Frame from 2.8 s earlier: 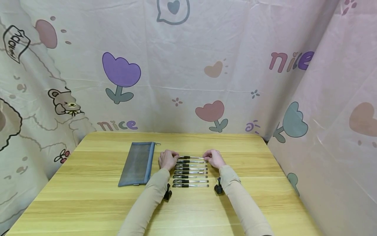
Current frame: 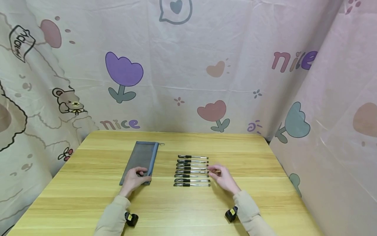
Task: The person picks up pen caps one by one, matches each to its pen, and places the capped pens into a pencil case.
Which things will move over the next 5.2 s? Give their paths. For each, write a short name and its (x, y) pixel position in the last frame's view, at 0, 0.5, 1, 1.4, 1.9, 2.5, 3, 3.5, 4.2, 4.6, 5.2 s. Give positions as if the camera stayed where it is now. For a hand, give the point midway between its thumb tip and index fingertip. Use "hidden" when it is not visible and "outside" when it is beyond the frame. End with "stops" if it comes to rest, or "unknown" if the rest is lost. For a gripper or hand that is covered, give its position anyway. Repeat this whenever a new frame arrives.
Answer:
blue mesh pencil case: (140, 162) (149, 165) stops
black capped gel pen: (192, 185) (192, 185) (192, 185) (192, 185) (192, 185) (192, 182) (188, 177) (185, 168) (184, 162) (181, 161) (173, 164)
right hand: (205, 174) (201, 185) (198, 187) (194, 187) (195, 188) (195, 186) (191, 182) (188, 175) (183, 172) (177, 170) (167, 169)

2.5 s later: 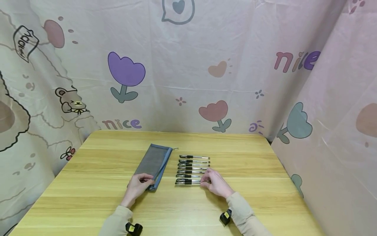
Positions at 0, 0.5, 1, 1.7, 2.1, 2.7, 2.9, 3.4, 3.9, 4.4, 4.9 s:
black capped gel pen: (193, 182) (189, 177) (187, 168) (185, 162) (183, 161) (175, 164) (170, 164) (163, 163) (155, 163) (147, 163) (147, 163)
right hand: (197, 186) (193, 182) (189, 175) (185, 172) (178, 170) (168, 169) (164, 169) (156, 168) (151, 169) (162, 172) (193, 179)

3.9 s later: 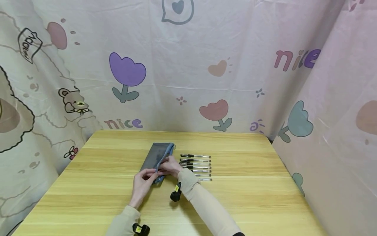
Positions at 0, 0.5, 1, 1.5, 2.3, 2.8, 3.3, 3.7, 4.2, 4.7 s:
black capped gel pen: (156, 162) (148, 162) stops
black capped gel pen: (196, 179) (196, 179) (196, 179) (196, 179) (196, 179) (194, 180) (194, 180) (194, 177) (193, 175) (191, 168)
right hand: (152, 168) (163, 171) (194, 178) (198, 181) (196, 182) (196, 182) (197, 182) (197, 181) (197, 178) (194, 174)

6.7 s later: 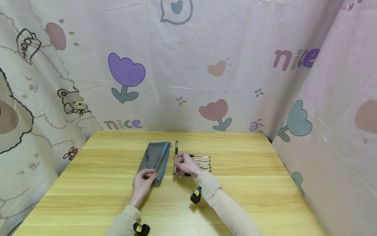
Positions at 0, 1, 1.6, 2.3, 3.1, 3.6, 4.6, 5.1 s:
black capped gel pen: (176, 159) (162, 160) (153, 161) stops
right hand: (171, 162) (156, 164) (155, 165) (183, 170) (198, 177) stops

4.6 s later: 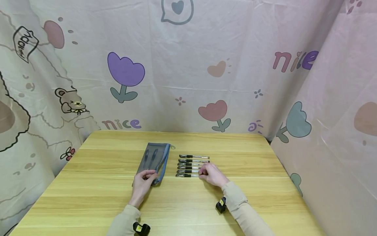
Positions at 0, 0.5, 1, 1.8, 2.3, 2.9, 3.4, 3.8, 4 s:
black capped gel pen: (193, 176) (193, 175) (192, 168) (190, 161) (187, 157) (182, 159) (177, 160) (171, 162) (167, 162)
right hand: (196, 179) (196, 178) (194, 175) (189, 169) (185, 166) (179, 167) (173, 167) (166, 168) (162, 168)

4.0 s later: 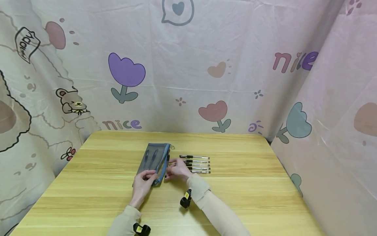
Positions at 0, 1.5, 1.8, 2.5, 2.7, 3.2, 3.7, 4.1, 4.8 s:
black capped gel pen: (167, 163) (156, 162) stops
right hand: (163, 169) (160, 171) (174, 175) (195, 174) (195, 175) (196, 176) (194, 176) stops

